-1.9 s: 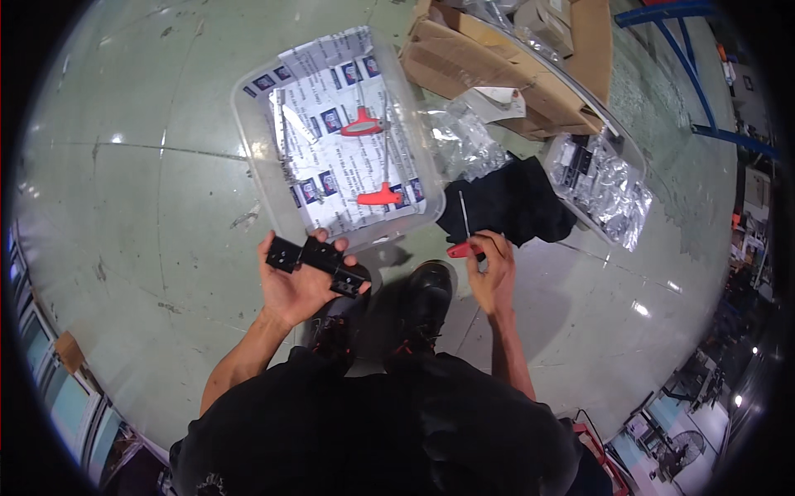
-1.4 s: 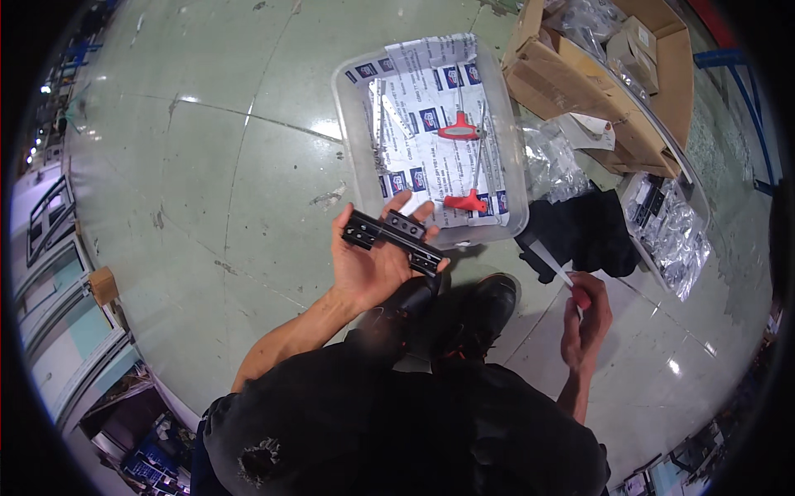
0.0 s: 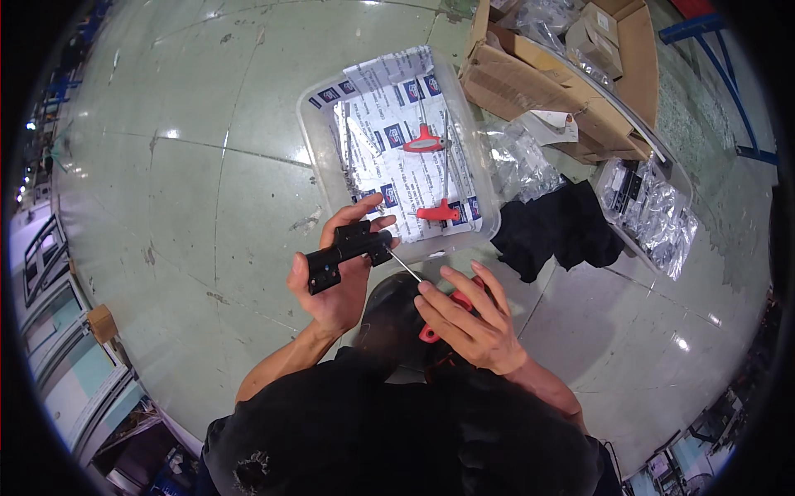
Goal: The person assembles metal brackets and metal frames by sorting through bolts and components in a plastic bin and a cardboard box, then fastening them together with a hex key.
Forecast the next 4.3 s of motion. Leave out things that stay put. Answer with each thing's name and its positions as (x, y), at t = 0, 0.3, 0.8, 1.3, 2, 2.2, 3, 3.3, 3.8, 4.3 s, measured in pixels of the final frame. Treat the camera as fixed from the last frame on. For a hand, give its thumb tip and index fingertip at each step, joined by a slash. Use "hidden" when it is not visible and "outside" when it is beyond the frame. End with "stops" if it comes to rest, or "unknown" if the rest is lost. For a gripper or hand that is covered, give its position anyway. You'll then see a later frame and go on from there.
black metal hinge: (348, 253) (337, 258) (323, 255) (338, 273) (321, 273) (319, 280) (317, 279) (315, 288) (321, 283) (326, 276)
red T-handle hex key: (445, 309) (446, 293) (433, 300) (434, 294) (454, 301) (435, 276) (430, 302) (424, 296) (437, 308) (448, 292)
left hand: (288, 256)/(362, 204) (282, 290)/(346, 219) (262, 273)/(323, 206) (299, 324)/(342, 236) (278, 329)/(308, 229) (286, 330)/(309, 241) (280, 331)/(305, 225) (310, 306)/(312, 239) (273, 355)/(306, 227) (279, 334)/(305, 206)
right hand: (439, 316)/(430, 302) (425, 295)/(418, 274) (405, 313)/(399, 265) (409, 281)/(383, 280) (398, 316)/(419, 241) (437, 252)/(389, 260) (383, 302)/(412, 259) (427, 258)/(407, 260) (397, 306)/(415, 268) (441, 277)/(439, 243)

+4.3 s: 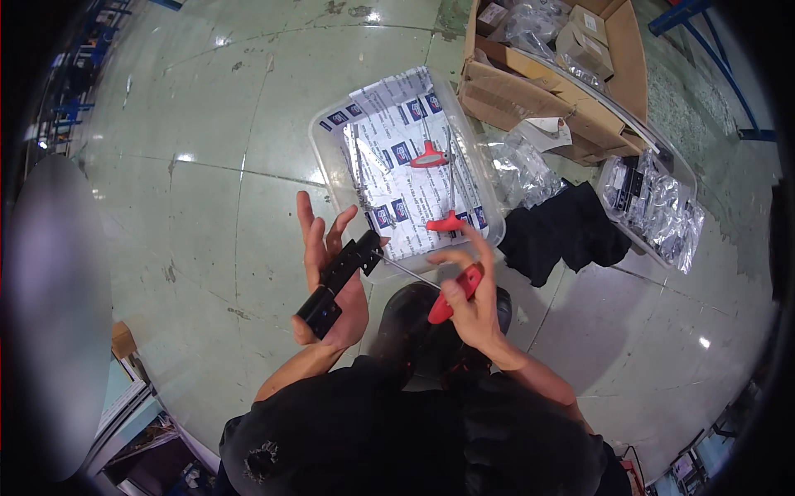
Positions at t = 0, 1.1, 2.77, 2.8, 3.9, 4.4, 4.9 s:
black metal hinge: (338, 280) (348, 291) (351, 296) (350, 296) (361, 263) (367, 262) (368, 262)
red T-handle hex key: (452, 294) (442, 309) (455, 307) (453, 310) (434, 329) stops
left hand: (295, 333)/(317, 219) (308, 336)/(348, 228) (357, 310)/(348, 254) (356, 305)/(347, 252) (307, 245)/(368, 239) (318, 246)/(377, 239) (321, 247)/(377, 238)
right hand: (446, 281)/(445, 251) (454, 274)/(408, 296) (446, 308)/(445, 269) (432, 315)/(437, 278) (414, 310)/(408, 286) stops

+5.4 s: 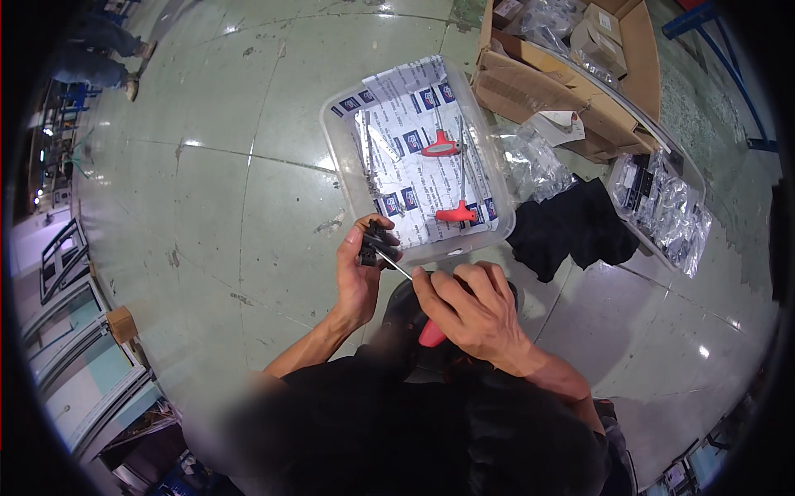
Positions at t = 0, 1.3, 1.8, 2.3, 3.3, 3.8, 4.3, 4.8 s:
black metal hinge: (374, 244) (349, 246) (358, 227) (347, 231) (336, 224) (336, 228) (340, 236) (336, 263)
red T-handle hex key: (434, 329) (455, 278) (444, 251) hidden hidden (433, 272) (434, 257) (433, 280)
left hand: (345, 226)/(385, 223) (349, 270)/(356, 232) (333, 223)/(356, 198) (343, 218)/(350, 199) (318, 216)/(331, 194) (321, 214)/(335, 194) (318, 219)/(332, 199) (330, 295)/(335, 227)
right hand: (440, 299)/(424, 275) (431, 279)/(410, 271) (412, 291)/(416, 238) (427, 254)/(428, 240) (406, 269)/(414, 247) (408, 301)/(418, 252) (419, 262)/(409, 240) (407, 288)/(388, 282)

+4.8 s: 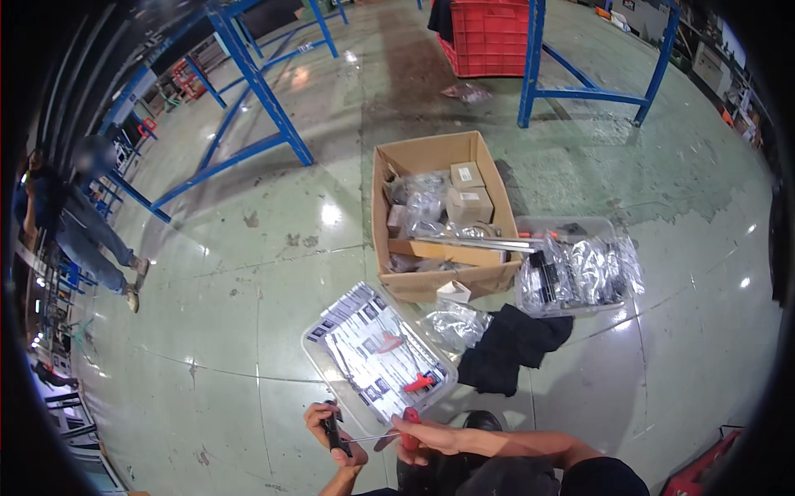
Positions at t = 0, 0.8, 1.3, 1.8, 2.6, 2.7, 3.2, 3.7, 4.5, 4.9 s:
black metal hinge: (334, 433) (333, 416) (349, 418) (347, 415) (364, 420) (360, 421) (262, 384) (271, 353) (227, 375) (180, 417)
red T-handle hex key: (409, 430) (400, 428) (424, 430) (418, 433) (501, 384) stops
left hand: (334, 450)/(328, 413) (323, 424)/(327, 398) (357, 425)/(356, 401) (361, 430)/(353, 401) (347, 397)/(372, 395) (340, 397)/(364, 403) (248, 360)/(268, 357) (255, 324)/(279, 328) (208, 353)/(224, 370) (176, 400)/(178, 407)
right hand: (391, 440)/(380, 442) (386, 440)/(393, 419) (417, 423)/(417, 407) (413, 413)/(409, 415) (497, 412)/(498, 411) (483, 412)/(483, 407) (571, 330)/(588, 320) (585, 336)/(604, 344) (589, 333)/(610, 344) (584, 351)/(605, 360)

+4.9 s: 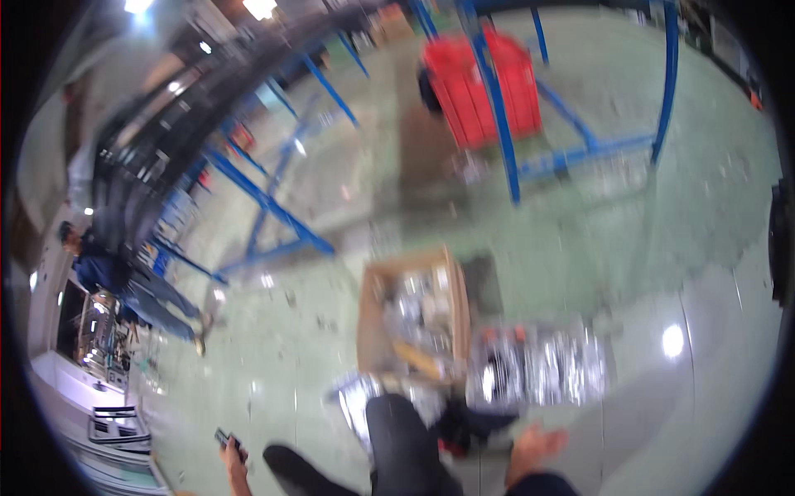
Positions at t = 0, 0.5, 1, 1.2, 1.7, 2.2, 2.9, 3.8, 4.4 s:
black metal hinge: (231, 445) (276, 465) (268, 387) (278, 388) (290, 385) (318, 384) (300, 375) stops
left hand: (229, 435)/(230, 439) (279, 461)/(283, 470) (248, 380)/(264, 367) (256, 379)/(279, 366) (269, 370)/(296, 365) (316, 389)/(323, 375) (279, 368)/(285, 372) (271, 361)/(291, 358) (280, 361)/(290, 370)
right hand: (547, 421)/(567, 430) (544, 414)/(566, 421) (549, 414)/(573, 420) (510, 467)/(514, 462) (323, 416)/(328, 392) (318, 367)/(322, 362) (316, 354)/(329, 373) (301, 371)/(317, 373) (286, 389)/(298, 388)

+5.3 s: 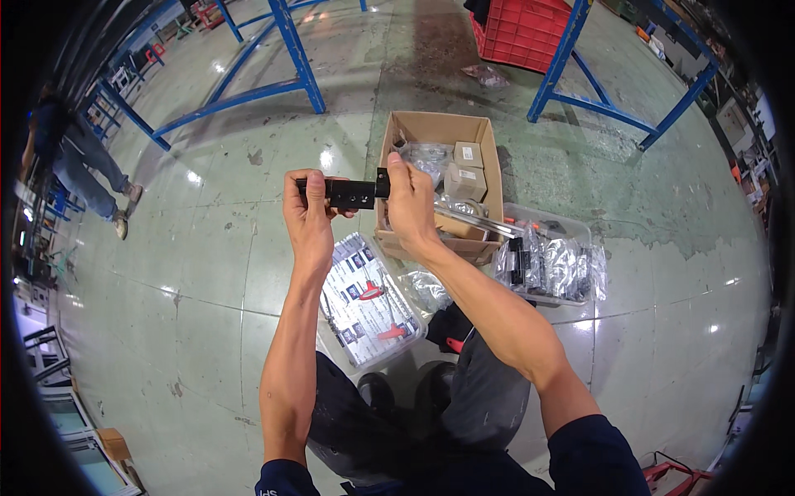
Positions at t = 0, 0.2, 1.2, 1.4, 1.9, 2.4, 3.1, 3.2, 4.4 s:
black metal hinge: (347, 191) (367, 176) (339, 208) (333, 203) (340, 215) (357, 219) (353, 232) (347, 231) (362, 245)
left hand: (310, 171)/(322, 175) (319, 181)/(334, 186) (364, 220)/(353, 181) (340, 200)/(342, 200) (302, 194)/(305, 191) (318, 198)/(319, 222) (336, 186)/(327, 214) (324, 182)/(321, 210) (373, 248)/(384, 251)
right hand: (392, 156)/(384, 185) (408, 138)/(407, 167) (391, 169)/(384, 199) (390, 165)/(381, 199) (395, 162)/(384, 197) (404, 168)/(404, 203) (377, 193)/(378, 211) (378, 193)/(379, 210) (360, 174)/(361, 206)

